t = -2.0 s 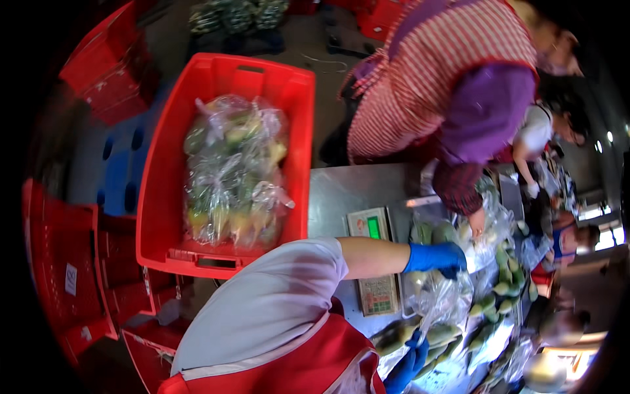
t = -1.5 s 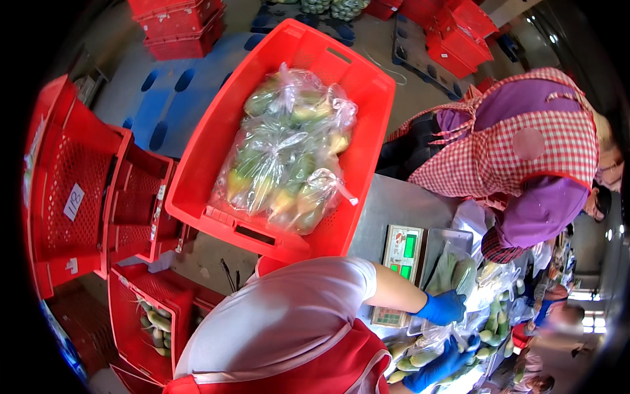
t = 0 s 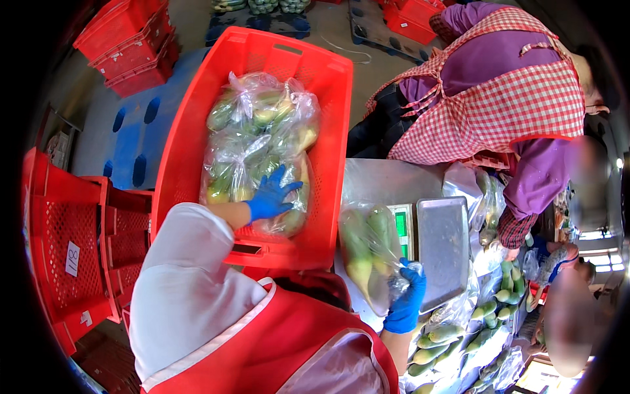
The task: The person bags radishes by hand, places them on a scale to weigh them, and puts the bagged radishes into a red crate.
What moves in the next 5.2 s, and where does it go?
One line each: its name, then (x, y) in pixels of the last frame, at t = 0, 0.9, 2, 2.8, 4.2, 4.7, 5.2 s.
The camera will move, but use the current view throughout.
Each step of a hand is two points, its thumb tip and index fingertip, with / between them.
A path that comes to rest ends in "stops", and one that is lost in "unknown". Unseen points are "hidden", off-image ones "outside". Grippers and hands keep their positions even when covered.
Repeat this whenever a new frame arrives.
clear bag of green radishes: (370, 251) (341, 265) (290, 218) (292, 202) (364, 300) stops
left hand: (292, 206)/(299, 184) (367, 305)/(390, 285) (285, 191)/(290, 187) (304, 229)/(310, 221) (340, 322)/(341, 320) (399, 331)/(403, 324) (427, 325)/(425, 328)
right hand: (405, 271)/(408, 268) (373, 296)/(376, 288) (387, 311)/(382, 304) (379, 295)/(373, 288) (362, 346)/(365, 340) (405, 320)/(407, 317) (426, 323)/(424, 322)

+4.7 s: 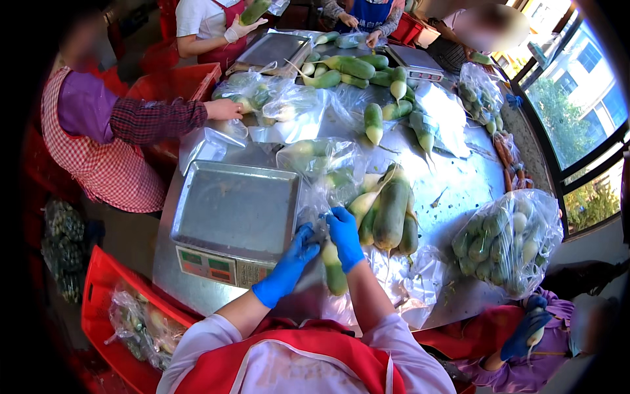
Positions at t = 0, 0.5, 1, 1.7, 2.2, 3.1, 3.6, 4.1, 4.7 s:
clear bag of green radishes: (320, 169) (320, 164) (356, 133) (233, 191) (187, 227) (195, 226) (202, 221) (230, 210) (237, 202)
short green and white radish: hidden hidden hidden hidden hidden (211, 236) (213, 246) (313, 232) (351, 194)
left hand: (313, 244)/(313, 232) (320, 196)/(328, 197) (322, 114)/(333, 118) (167, 115)/(173, 121) (129, 229)/(133, 209) (142, 270)/(152, 268) (148, 270)/(154, 269) (145, 257)/(151, 250) (140, 253)/(142, 264)
right hand: (325, 218)/(324, 212) (353, 176)/(354, 176) (396, 49)/(390, 54) (328, 127)/(302, 133) (345, 227)/(329, 218) (226, 222)/(223, 207) (212, 256)/(215, 225) (312, 232)/(316, 210) (363, 199)/(340, 178)

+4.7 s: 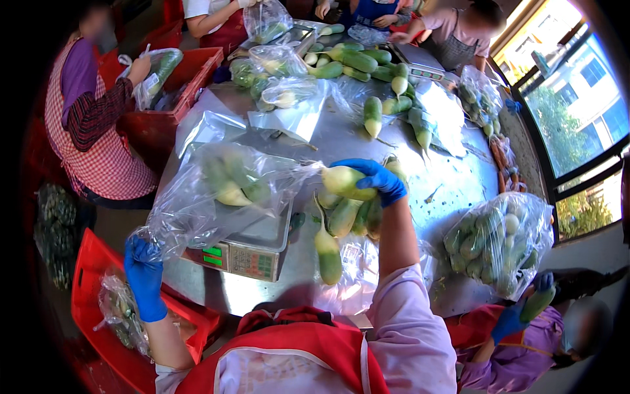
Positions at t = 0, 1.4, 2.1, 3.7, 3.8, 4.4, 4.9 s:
clear bag of green radishes: (231, 187) (210, 207) (148, 224) (143, 251) (143, 251) (200, 214) (190, 220)
short green and white radish: (348, 182) (301, 186) stops
large green and white radish: hidden (384, 196) (155, 207) (195, 233) (194, 233) (212, 226) (212, 226)
left hand: (131, 237)/(132, 248) (133, 256)/(143, 247) (119, 239)/(140, 219) (126, 285)/(112, 254) (130, 285)/(114, 253) (131, 230)/(143, 230) (136, 223)/(151, 226)
right hand: (359, 188)/(337, 167) (375, 197)/(404, 182) (183, 252)/(186, 172) (239, 240)/(231, 229) (237, 239)/(228, 229) (255, 169)/(261, 150) (256, 167)/(263, 157)

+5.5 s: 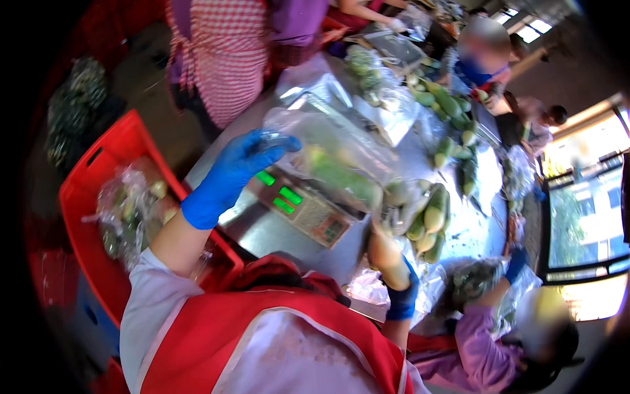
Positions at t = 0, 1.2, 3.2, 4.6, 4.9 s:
clear bag of green radishes: (335, 163) (353, 165) (307, 137) (336, 163) (332, 153)
green radish with yellowish tip: (387, 256) (428, 240) stops
green radish: (437, 207) (439, 205) (315, 159) hidden hidden
left hand: (280, 150)/(292, 142) (314, 141)/(307, 123) (265, 149)/(284, 159) (317, 195)/(331, 203) (332, 224)/(342, 224)
right hand: (414, 271)/(395, 252) (437, 225)/(448, 210) (314, 180)/(326, 153) (409, 222)/(407, 212) (344, 226)/(351, 187)

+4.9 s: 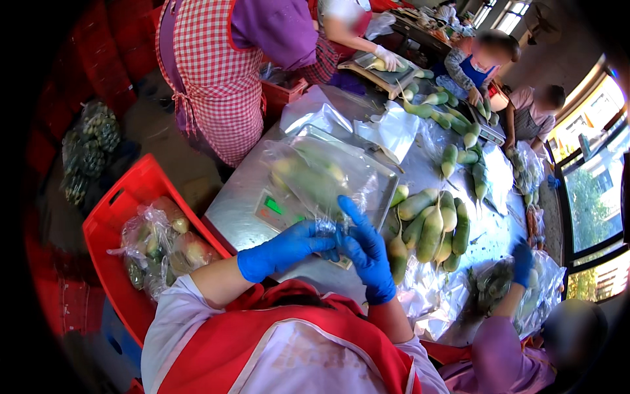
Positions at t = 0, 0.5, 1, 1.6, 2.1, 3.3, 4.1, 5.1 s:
clear bag of green radishes: (320, 177) (308, 173) (320, 172) (308, 168) (328, 174) (196, 281) (204, 278) (204, 278)
left hand: (335, 243)/(345, 242) (331, 257)/(341, 266) (305, 201)/(304, 195) (329, 223)/(336, 217) (305, 146)/(315, 145) (170, 244)/(177, 226) (208, 310)/(209, 305) (375, 280)/(375, 285)
right hand: (345, 243)/(348, 206) (347, 248)/(323, 210) (342, 221)/(345, 209) (345, 210)/(339, 196) (342, 231)/(342, 228) (384, 224)/(370, 217) (362, 232)/(350, 228) (378, 285)/(363, 284)

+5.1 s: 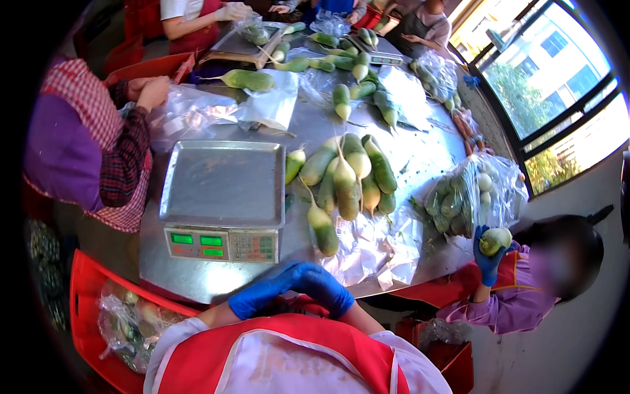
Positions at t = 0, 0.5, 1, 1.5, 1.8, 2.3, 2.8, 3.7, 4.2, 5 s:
long thick green radish: (355, 156) (355, 156) (330, 147) (246, 194) (256, 193) (256, 193) (241, 189) (312, 270) (310, 274) hidden
empty clear plastic bag: (364, 248) (364, 248) (364, 248) (364, 248) (364, 248) (364, 248) (364, 248) (373, 249) (373, 244) (342, 253)
left hand: (298, 268)/(305, 269) (284, 274)/(290, 282) (265, 282)/(274, 283) (263, 282)/(270, 277) (261, 281)/(266, 282) (262, 282)/(267, 285) (255, 287)/(263, 288) (296, 271)/(297, 266) (301, 270)/(294, 267) (329, 266)/(331, 252)
right hand: (306, 270)/(292, 275) (373, 176)/(371, 169) (346, 174)/(351, 150) (273, 220)/(262, 193) (325, 206)/(320, 199) (321, 209)/(321, 198) (252, 218)/(261, 185) (347, 260)/(355, 236) (402, 236)/(397, 232) (369, 252)/(369, 245)

